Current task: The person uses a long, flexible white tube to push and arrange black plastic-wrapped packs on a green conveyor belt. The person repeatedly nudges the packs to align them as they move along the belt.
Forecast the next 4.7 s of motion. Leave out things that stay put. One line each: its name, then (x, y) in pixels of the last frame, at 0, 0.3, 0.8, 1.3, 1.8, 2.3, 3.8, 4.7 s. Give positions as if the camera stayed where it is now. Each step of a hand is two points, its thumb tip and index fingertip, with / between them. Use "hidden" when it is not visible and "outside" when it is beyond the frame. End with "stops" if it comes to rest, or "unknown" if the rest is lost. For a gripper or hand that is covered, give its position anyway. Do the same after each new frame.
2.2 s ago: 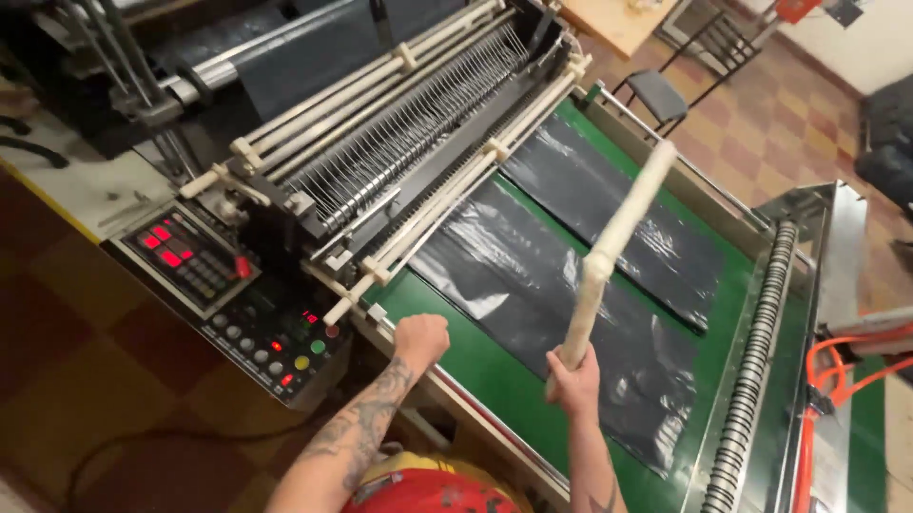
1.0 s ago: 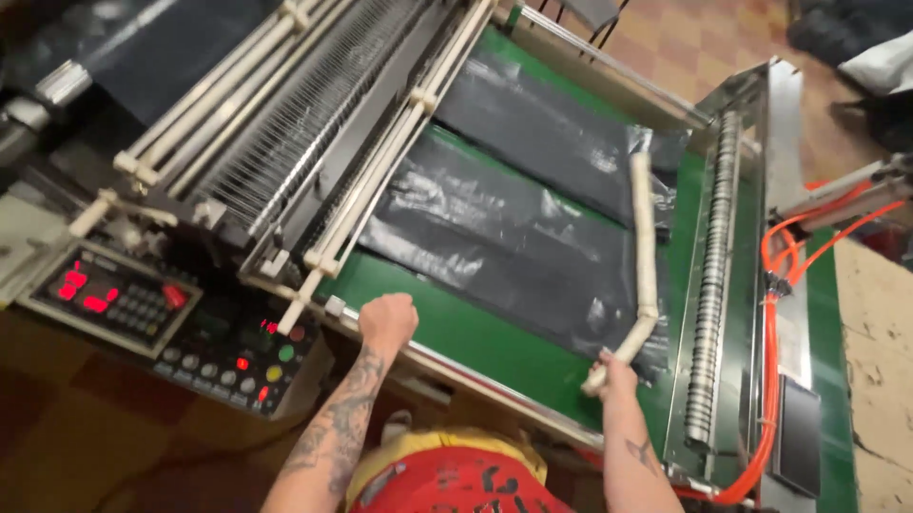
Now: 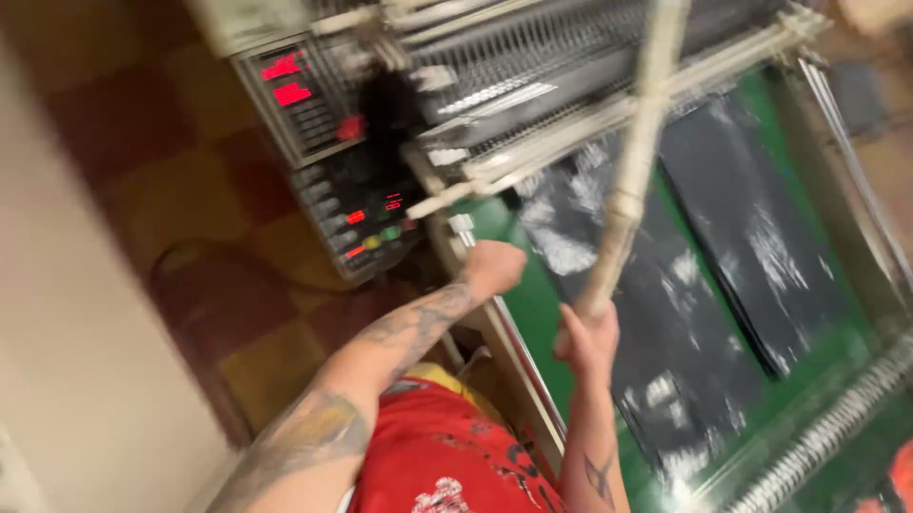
long bent white tube: (632, 178) (674, 245) (734, 414) (652, 251) (647, 209) (619, 218) (626, 196) (699, 370)
left hand: (512, 269)/(507, 277) (518, 269)/(512, 276) (514, 273)/(507, 277) (643, 291)/(628, 263) (524, 269)/(522, 238) (522, 265)/(530, 233) (529, 249)/(535, 216) (700, 386)/(700, 369)
right hand: (568, 311)/(590, 306) (591, 322)/(611, 321) (638, 429)/(645, 439) (541, 381)/(569, 358) (569, 462)/(580, 488) (561, 463)/(574, 492) (562, 463)/(575, 491) (571, 458)/(580, 481)

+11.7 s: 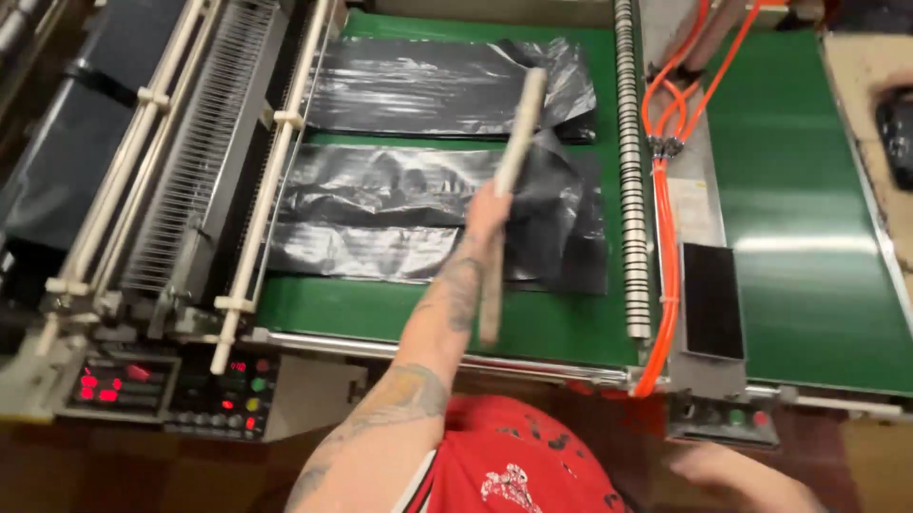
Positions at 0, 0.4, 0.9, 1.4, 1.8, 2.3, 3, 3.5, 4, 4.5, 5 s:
long bent white tube: (504, 192) (509, 216) (364, 203) (412, 186) (570, 210) (483, 211) (335, 190) (564, 216) (450, 211) (377, 178) (560, 199)
left hand: (506, 195)/(497, 185) (498, 232)/(490, 218) (363, 305)/(356, 288) (352, 322)/(347, 317) (348, 322)/(343, 315) (358, 363)/(336, 361) stops
right hand: (647, 499)/(638, 450) (549, 404)/(564, 370) (443, 350)/(456, 331) (414, 294)/(430, 287) (542, 301)/(549, 305) (476, 332)/(486, 310) (400, 309)/(410, 280) (538, 308)/(541, 308) (430, 347)/(429, 320) (375, 279)/(382, 260) (524, 287)/(538, 286)

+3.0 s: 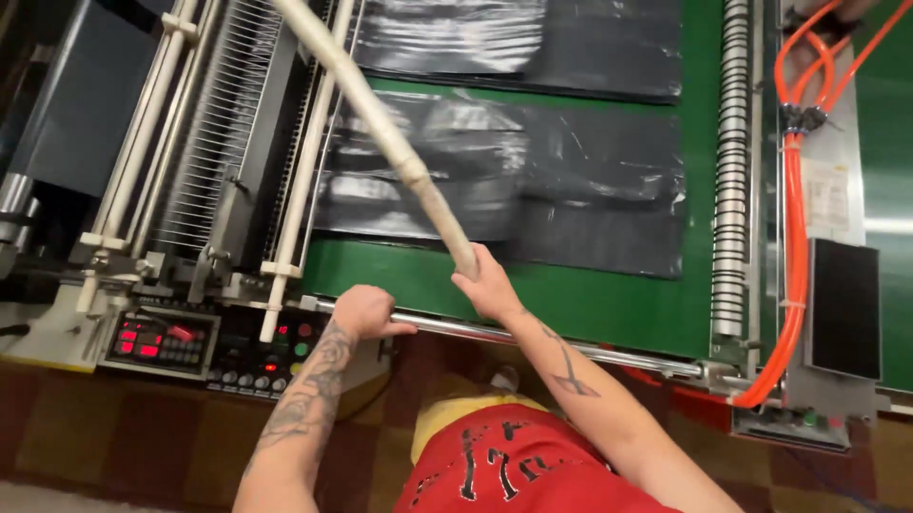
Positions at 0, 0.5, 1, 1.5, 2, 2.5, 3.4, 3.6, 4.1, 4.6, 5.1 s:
long bent white tube: (388, 140) (633, 183) (516, 171) (438, 128) (632, 163) (531, 149) (448, 125) (571, 143) (586, 168) (424, 118) (468, 134)
left hand: (415, 332)/(380, 319) (411, 331)/(380, 322) (414, 330)/(378, 319) (414, 333)/(380, 316) (414, 333)/(379, 320) (411, 332)/(380, 315) (411, 333)/(393, 295) (408, 330)/(393, 291) (404, 327)/(394, 291) (410, 331)/(393, 296) (412, 330)/(387, 300)
right hand: (453, 276)/(463, 245) (594, 280)/(595, 281) (486, 319)/(483, 289) (431, 243)/(437, 222) (581, 258)/(594, 257) (520, 282)/(525, 257) (451, 238)/(463, 215) (540, 247)/(561, 233) (552, 272)/(559, 257) (460, 256)/(459, 235) (463, 239)/(483, 214)

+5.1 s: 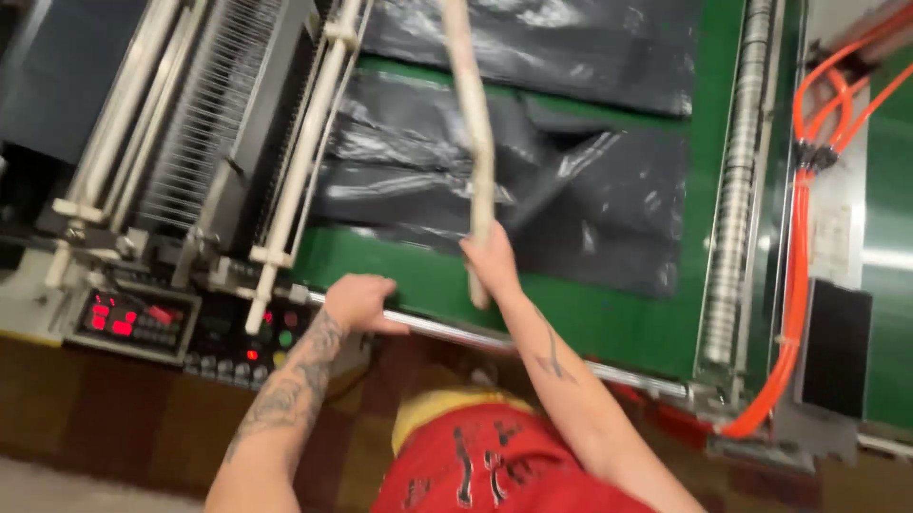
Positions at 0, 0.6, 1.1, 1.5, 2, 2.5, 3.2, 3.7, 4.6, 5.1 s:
long bent white tube: (481, 143) (629, 191) (532, 171) (453, 177) (495, 199) (497, 211) (528, 217) (460, 211) (658, 197) (501, 191)
left hand: (410, 337)/(385, 304) (408, 332)/(390, 297) (409, 336)/(387, 300) (410, 337)/(386, 302) (408, 334)/(391, 293) (408, 336)/(390, 294) (407, 335)/(392, 294) (407, 337)/(390, 297) (409, 336)/(388, 298) (413, 327)/(395, 287)
right hand: (467, 248)/(488, 224) (574, 279)/(596, 265) (518, 301)/(527, 273) (455, 287)/(464, 256) (489, 340)/(501, 306) (490, 332)/(504, 299) (495, 324)/(510, 296) (475, 335)/(483, 299) (584, 262)/(585, 266) (478, 299)/(492, 271)

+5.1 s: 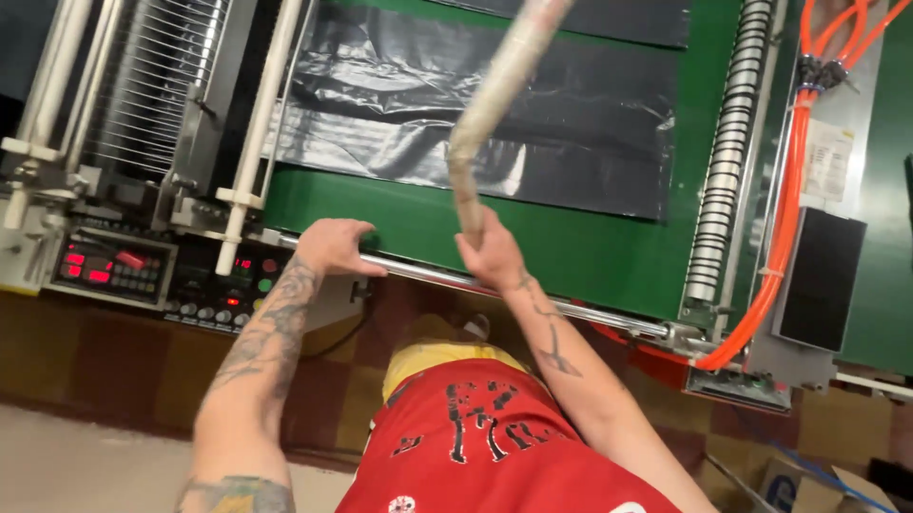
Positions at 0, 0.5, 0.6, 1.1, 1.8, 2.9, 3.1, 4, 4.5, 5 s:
long bent white tube: (479, 121) (297, 142) (328, 147) (358, 100) (523, 125) (483, 63) (582, 116) (390, 121) (431, 78) (514, 125)
left hand: (389, 268)/(370, 228) (349, 204)/(306, 178) (360, 224)/(325, 198) (383, 92)/(352, 59) (534, 144)/(522, 120) (509, 90)/(480, 67) (599, 116)/(587, 95) (404, 200)/(370, 173) (454, 79)/(428, 58) (506, 156)/(496, 117)
right hand: (455, 238)/(471, 210) (614, 203)/(652, 200) (632, 205)/(682, 211) (591, 242)/(621, 235) (534, 297)/(564, 296) (555, 238)/(579, 241) (565, 239)/(582, 229) (557, 238)/(576, 215) (550, 235)/(570, 215) (551, 235)/(562, 222)

